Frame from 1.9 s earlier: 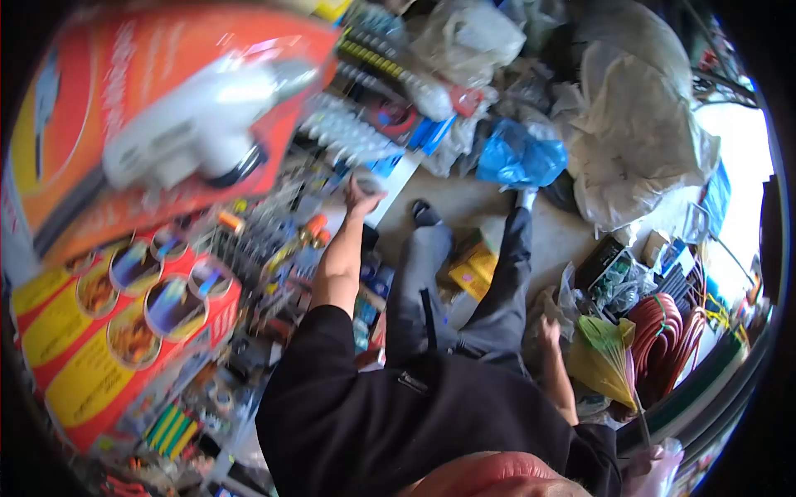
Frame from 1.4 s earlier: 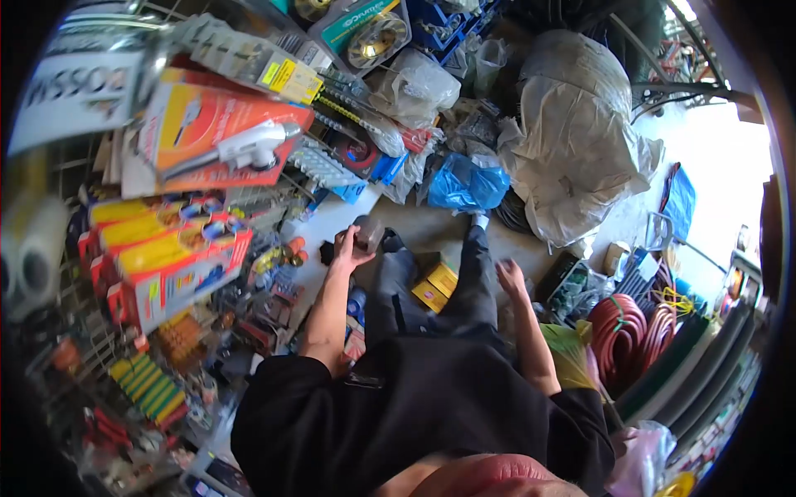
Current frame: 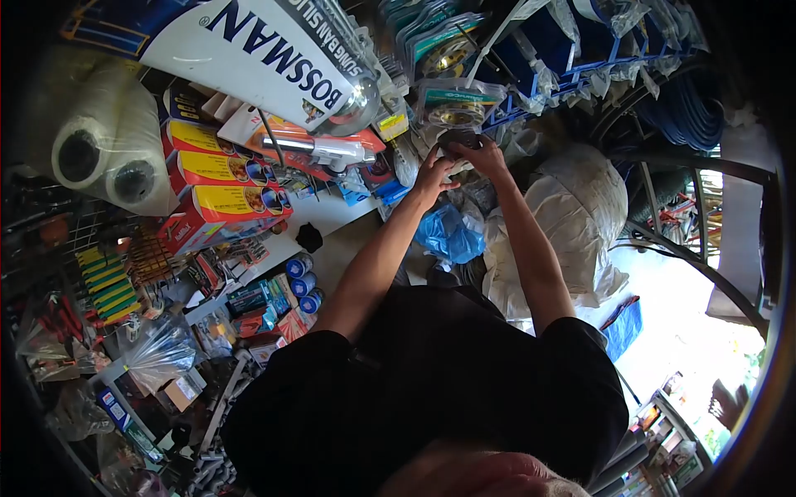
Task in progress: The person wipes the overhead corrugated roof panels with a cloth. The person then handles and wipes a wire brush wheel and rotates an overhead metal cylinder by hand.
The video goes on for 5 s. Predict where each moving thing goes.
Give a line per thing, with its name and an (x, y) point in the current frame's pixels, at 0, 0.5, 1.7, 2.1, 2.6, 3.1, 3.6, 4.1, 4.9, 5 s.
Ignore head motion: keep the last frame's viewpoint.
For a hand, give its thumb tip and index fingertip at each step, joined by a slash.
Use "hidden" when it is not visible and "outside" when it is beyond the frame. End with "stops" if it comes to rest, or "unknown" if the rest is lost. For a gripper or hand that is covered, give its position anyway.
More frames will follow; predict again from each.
left hand: (451, 161)/(440, 142) (451, 161)/(440, 143) (357, 228)/(352, 216) (326, 260)/(318, 251) (336, 307)/(330, 299) (344, 319)/(337, 311) (330, 325)/(326, 319) (279, 276)/(279, 276) (282, 249)/(276, 245) (281, 255)/(276, 251)
right hand: (453, 148)/(471, 145) (454, 141)/(469, 140) (446, 128)/(448, 116) (436, 117)/(435, 101) (435, 115)/(441, 101) (459, 173)/(471, 165) (490, 259)/(491, 254) (447, 267)/(449, 263) (424, 261)/(429, 253) (427, 266)/(432, 258)

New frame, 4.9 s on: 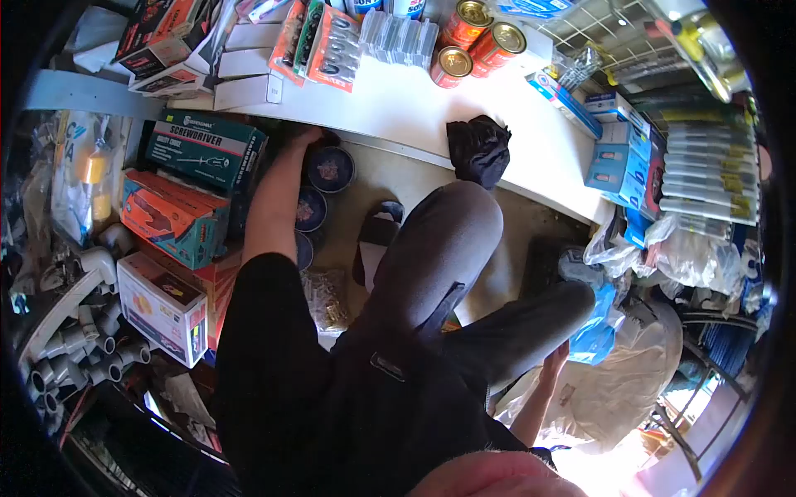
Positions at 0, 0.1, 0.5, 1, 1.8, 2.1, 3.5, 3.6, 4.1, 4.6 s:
reddish-brown flap disc: hidden (333, 131) (374, 185) (558, 356) (753, 291) (758, 274) (754, 249) (755, 254) (753, 260) (756, 263)
left hand: (327, 119)/(321, 105) (325, 126)/(320, 112) (350, 194)/(347, 181) (529, 359)/(538, 331) (628, 297)/(633, 285) (613, 282)/(624, 265) (596, 296)/(613, 272) (595, 296)/(611, 271) (594, 287)/(610, 264) (593, 287)/(608, 261)
right hand: (554, 335)/(559, 326) (555, 345)/(561, 336) (607, 372)/(615, 361) (576, 403)/(614, 379) (750, 286)/(751, 289) (756, 268)/(757, 275) (759, 252)/(755, 250) (759, 259)/(752, 253) (749, 272)/(742, 266) (757, 264)/(756, 261)

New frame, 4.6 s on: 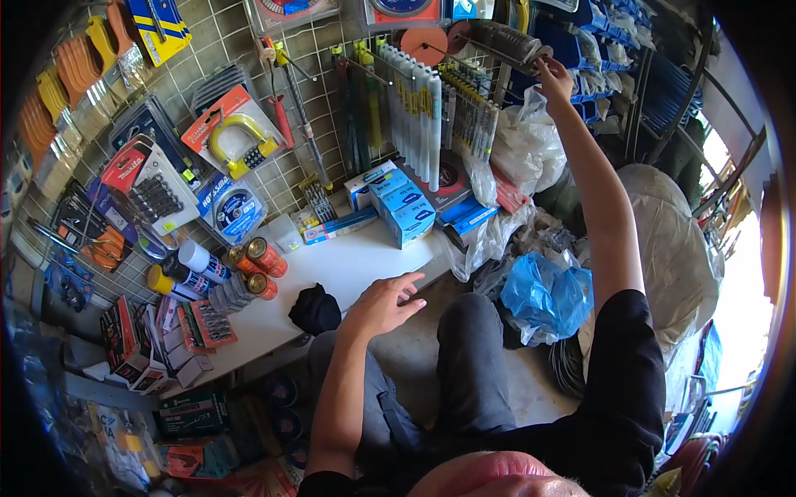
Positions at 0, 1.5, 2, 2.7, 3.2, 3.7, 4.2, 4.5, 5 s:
reddish-brown flap disc: (541, 57) (551, 53) (575, 44) (561, 49) (552, 64) (549, 64) (549, 63) (550, 62) (534, 49)
right hand: (538, 58)/(542, 57) (553, 37)/(560, 53) (556, 31)/(578, 54) (538, 39)/(573, 49) (530, 49)/(566, 71) (524, 51)/(563, 65) (524, 55)/(559, 62) (530, 52)/(563, 59) (514, 53)/(540, 48)

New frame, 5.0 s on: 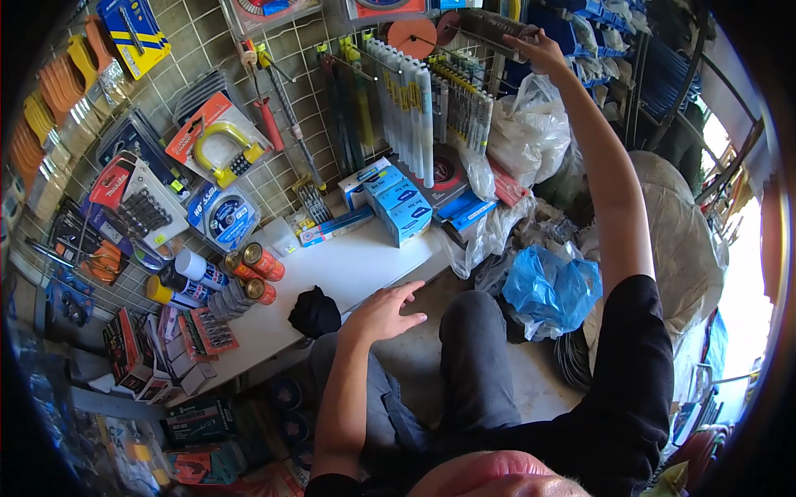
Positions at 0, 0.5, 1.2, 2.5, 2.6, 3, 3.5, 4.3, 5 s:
right hand: (507, 41)/(533, 36) (535, 46)/(548, 46) (535, 63)/(534, 56) (513, 55)/(534, 28) (515, 56)/(536, 26) (537, 47)/(545, 38) (532, 49)/(535, 44) (538, 39)/(538, 32) (543, 38)/(537, 39)

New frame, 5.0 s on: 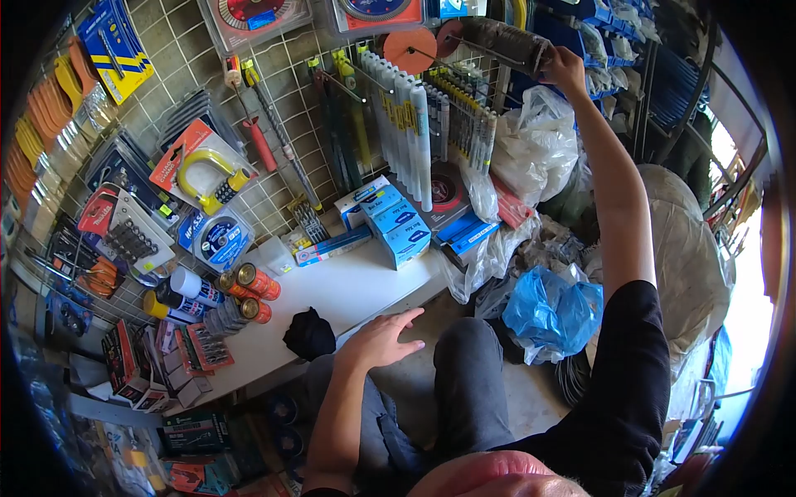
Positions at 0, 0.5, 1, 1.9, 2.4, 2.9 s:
black cloth: (308, 334) (308, 334) (308, 334) (320, 338) (409, 287) (404, 300)
left hand: (421, 345)/(418, 310) (422, 348)/(418, 311) (417, 350)/(414, 313) (323, 345)/(314, 318) (398, 294)/(396, 264) (395, 281)/(400, 280)
right hand: (550, 49)/(544, 49) (549, 40)/(548, 36) (528, 33)/(542, 49) (484, 361)/(486, 325) (416, 271)/(379, 268) (404, 280)/(401, 288)

